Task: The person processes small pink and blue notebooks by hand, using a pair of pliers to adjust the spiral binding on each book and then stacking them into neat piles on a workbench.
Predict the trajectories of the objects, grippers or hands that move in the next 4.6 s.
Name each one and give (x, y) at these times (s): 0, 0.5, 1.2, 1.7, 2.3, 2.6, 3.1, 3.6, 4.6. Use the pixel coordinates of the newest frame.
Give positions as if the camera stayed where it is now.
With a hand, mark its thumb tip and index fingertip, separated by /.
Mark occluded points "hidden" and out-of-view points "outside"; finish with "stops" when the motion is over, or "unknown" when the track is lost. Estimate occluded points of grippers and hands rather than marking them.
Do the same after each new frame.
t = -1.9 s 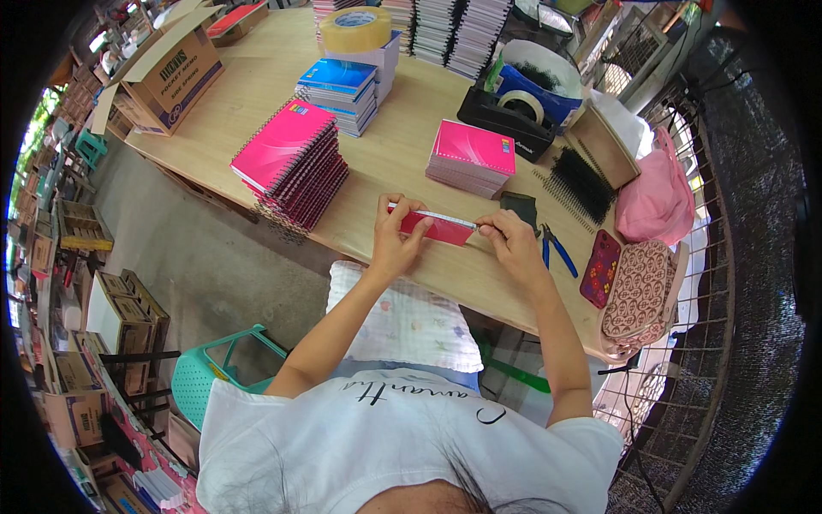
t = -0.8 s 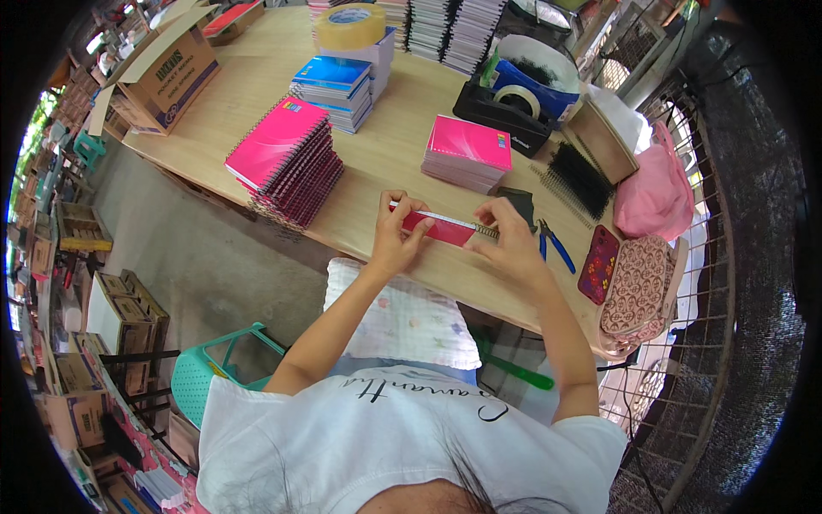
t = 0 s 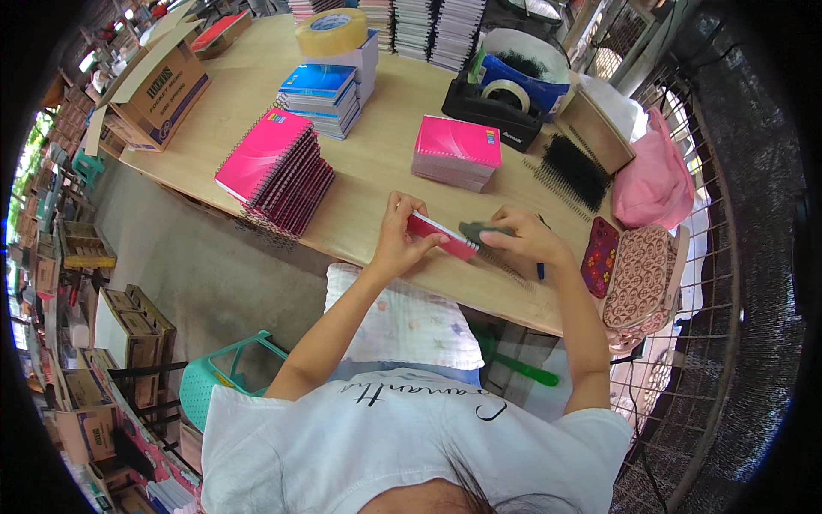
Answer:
small pink notebook: (442, 238) (446, 245) (451, 248) (446, 246) (446, 255) (445, 260) (300, 142) (266, 147) (260, 150)
dark green rubber pad: (484, 234) (482, 228) (456, 211) (452, 213) (452, 213) (452, 213) (452, 213) (445, 219) (479, 213)
blue-handled pliers: (541, 251) (541, 251) (541, 251) (541, 251) (491, 225) (492, 189) (549, 217) (544, 251) (544, 251)
black spiral coil: (497, 261) (493, 259) (467, 244) (459, 237) (464, 244) (464, 248) (274, 110) (248, 131) (240, 138)
left hand: (446, 238)/(421, 214) (451, 246)/(426, 218) (420, 224)/(408, 197) (415, 225)/(398, 195) (430, 222)/(404, 166) (428, 226)/(401, 168) (257, 156)/(250, 133) (226, 167)/(220, 151) (443, 113)/(486, 100)
right hand: (498, 230)/(485, 225) (500, 216)/(468, 221) (454, 216)/(453, 211) (484, 220)/(497, 193) (501, 232)/(500, 196) (481, 222)/(461, 195) (544, 224)/(552, 201) (454, 251)/(467, 211) (566, 181)/(568, 172)

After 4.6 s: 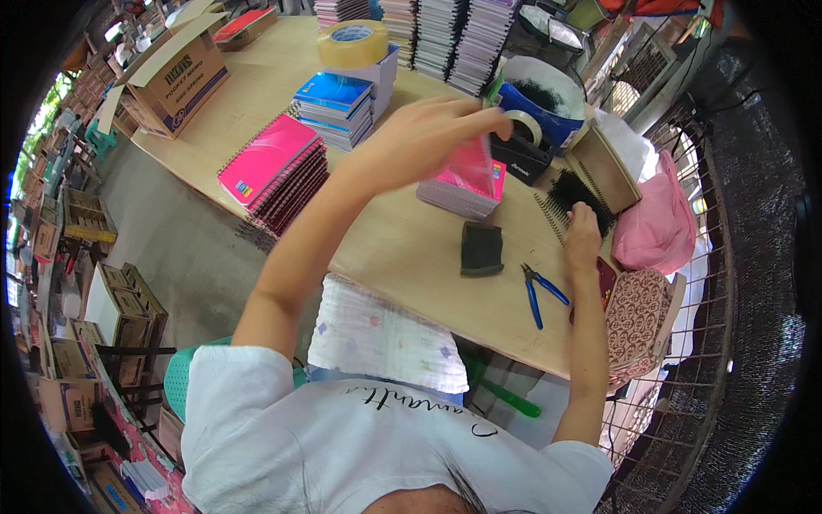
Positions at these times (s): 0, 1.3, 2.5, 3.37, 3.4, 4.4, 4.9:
small pink notebook: (469, 164) (414, 267) (429, 270) (436, 275) (437, 276) (423, 281) (421, 284)
dark green rubber pad: (482, 249) (482, 249) (467, 268) (440, 260) (438, 258) (431, 263) (431, 263)
blue-handled pliers: (538, 289) (538, 289) (538, 289) (538, 289) (538, 289) (518, 252) (442, 245)
black spiral coil: (561, 212) (456, 273) (484, 304) (456, 286) (453, 285) (438, 273) (441, 274)
left hand: (453, 142)/(497, 133) (405, 262)/(394, 249) (432, 274)/(409, 248) (413, 258)/(403, 223) (410, 256)/(400, 220) (403, 252)/(382, 193) (409, 252)/(373, 188)
right hand: (570, 217)/(573, 208) (467, 280)/(461, 274) (476, 274)/(478, 267) (457, 261)/(448, 243) (453, 263)/(445, 240) (516, 268)/(534, 238) (468, 254)/(452, 230)

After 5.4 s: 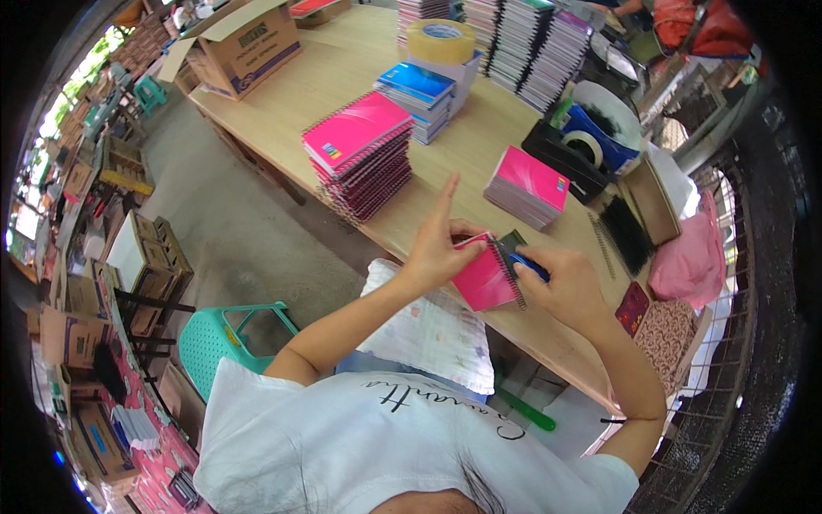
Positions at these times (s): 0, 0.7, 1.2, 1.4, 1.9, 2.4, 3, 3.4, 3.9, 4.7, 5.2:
small pink notebook: (485, 275) (354, 139) (357, 126) stops
small pink notebook: (533, 177) (533, 177) (533, 177) (533, 177) (571, 176) (475, 249) (476, 255) (477, 257) (474, 261) (485, 265) (489, 268)
dark green rubber pad: (512, 243) (512, 243) (512, 243) (512, 243) (536, 248) (545, 244) (545, 244) (545, 244) (545, 244) (561, 248) (523, 272)
blue-handled pliers: (525, 265) (561, 287) (586, 281) stops
black spiral coil: (507, 270) (373, 142) stops
black spiral coil: hidden hidden hidden hidden hidden (534, 258) (512, 267) (509, 266) (504, 270) (534, 307) (524, 303)
left hand: (481, 246)/(455, 177) (412, 106)/(409, 114) (504, 209)/(541, 197) (550, 196)/(573, 204) (576, 171)/(590, 174) (458, 241)/(461, 230) (467, 250)/(459, 236) (466, 251)/(460, 239) (463, 258)/(456, 245) (482, 274)/(465, 245) (494, 277)/(476, 245)
right hand: (522, 276)/(521, 250) (560, 298)/(577, 277) (562, 270)/(579, 246) (595, 241)/(605, 236) (517, 287)/(525, 264) (537, 269)/(536, 255) (518, 276)/(517, 268) (508, 273)/(511, 260) (506, 275)/(510, 255) (561, 250)/(551, 225) (528, 277)/(515, 269)

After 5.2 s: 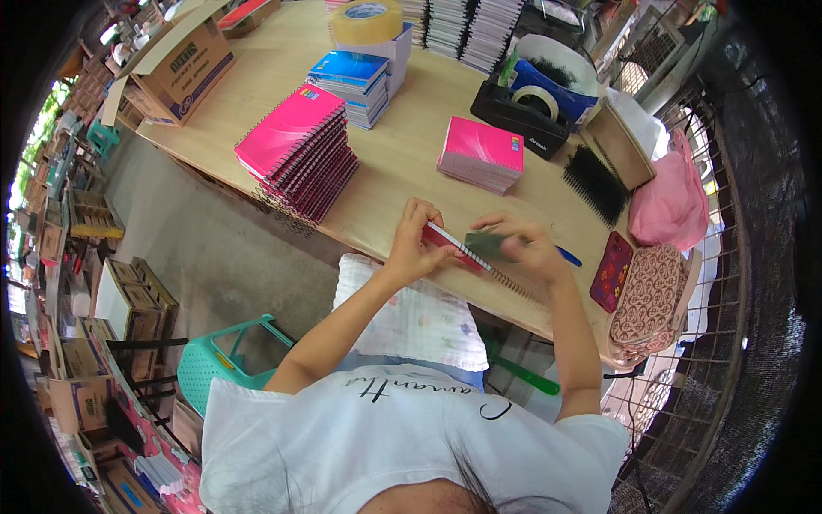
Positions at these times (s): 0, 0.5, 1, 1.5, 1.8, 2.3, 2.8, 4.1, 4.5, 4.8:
small pink notebook: (452, 248) (464, 251) (469, 257) (457, 251) (459, 255) (453, 256) (298, 108) (279, 124) stops
dark green rubber pad: (489, 245) (478, 226) (471, 215) (463, 230) (463, 230) (463, 230) (463, 230) (478, 231) (525, 250) (525, 250)
blue-handled pliers: (565, 256) (565, 256) (565, 256) (543, 257) (526, 229) (487, 212) (568, 226) (568, 251) stops
black spiral coil: (501, 275) (485, 264) (484, 252) (472, 241) (478, 243) (476, 244) (274, 74) (259, 111) stops
left hand: (464, 253)/(439, 223) (438, 227)/(428, 196) (440, 235)/(427, 200) (434, 226)/(418, 179) (440, 221)/(418, 167) (441, 222)/(415, 163) (243, 121)/(236, 100) (455, 215)/(481, 177) (507, 167)/(525, 171) (521, 126)/(535, 124)
right hand: (497, 248)/(483, 242) (472, 229)/(476, 223) (478, 204)/(463, 204) (543, 266)/(560, 246) (531, 238)/(541, 208) (491, 222)/(481, 199) (564, 229)/(574, 214) (465, 266)/(474, 224) (576, 196)/(583, 192) (583, 194)/(588, 184)

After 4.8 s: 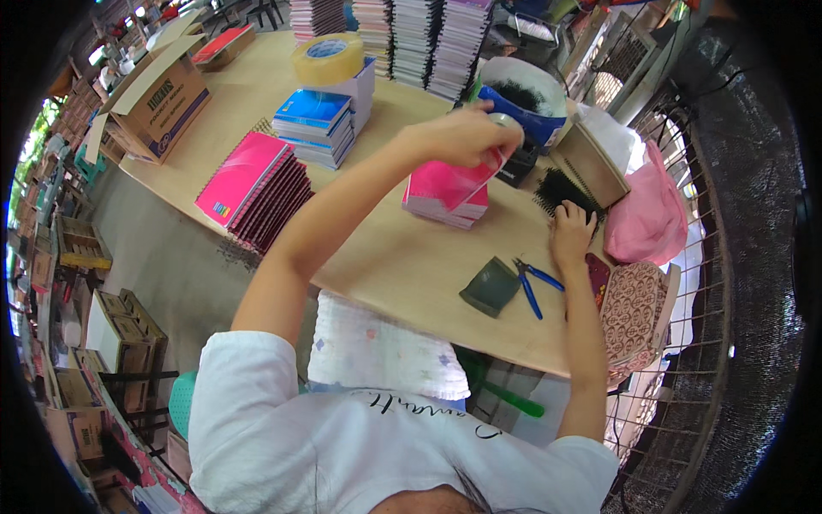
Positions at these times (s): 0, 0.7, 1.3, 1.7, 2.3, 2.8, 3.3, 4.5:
small pink notebook: (462, 177) (418, 260) (419, 264) (418, 263) (420, 272) (405, 276) (423, 279) (446, 287)
dark green rubber pad: (491, 287) (491, 287) (491, 287) (491, 287) (491, 287) (505, 257) (452, 281) (432, 258)
black spiral coil: hidden (491, 251) (466, 259) (461, 262) (454, 271) (468, 273) (484, 307) (456, 284)
left hand: (483, 159)/(498, 156) (407, 255)/(398, 246) (410, 259)/(400, 247) (410, 258)/(400, 246) (413, 265)/(403, 255) (406, 278)/(384, 253) (429, 285)/(406, 257) (417, 263)/(405, 231)
right hand: (555, 218)/(560, 208) (495, 260)/(490, 249) (473, 267)/(468, 259) (464, 271)/(462, 263) (445, 279)/(450, 273) (500, 279)/(499, 248) (470, 276)/(454, 271) (443, 256)/(437, 240)

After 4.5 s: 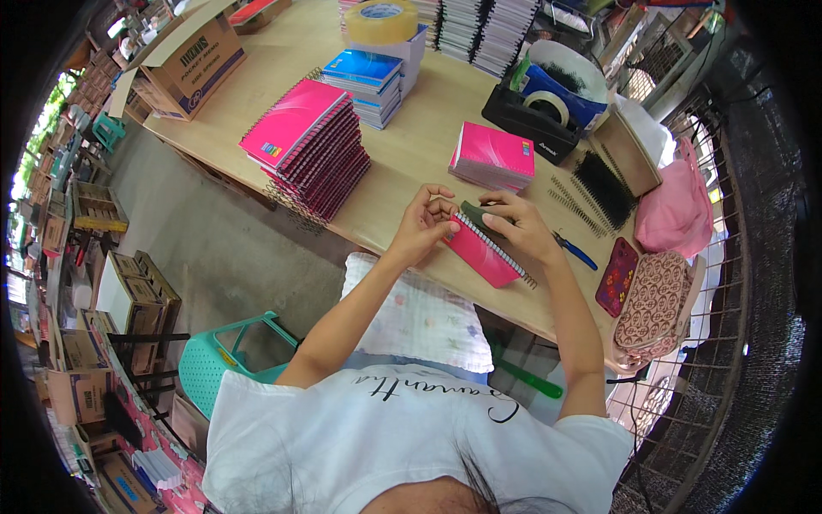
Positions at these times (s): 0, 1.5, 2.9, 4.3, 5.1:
small pink notebook: (485, 253) (475, 256) (291, 127) stops
dark green rubber pad: (482, 220) (497, 233) (485, 238) (535, 362) (545, 250)
blue-handled pliers: (573, 249) (512, 211) (581, 260) stops
black spiral coil: (497, 251) (495, 247) (301, 136) (310, 131) (310, 131)
left hand: (459, 227)/(450, 194) (460, 220)/(423, 156) (363, 83)/(368, 84) unknown
right hand: (486, 221)/(480, 206) (521, 225)/(520, 191) (477, 262)/(496, 223) outside (553, 253)/(567, 232)

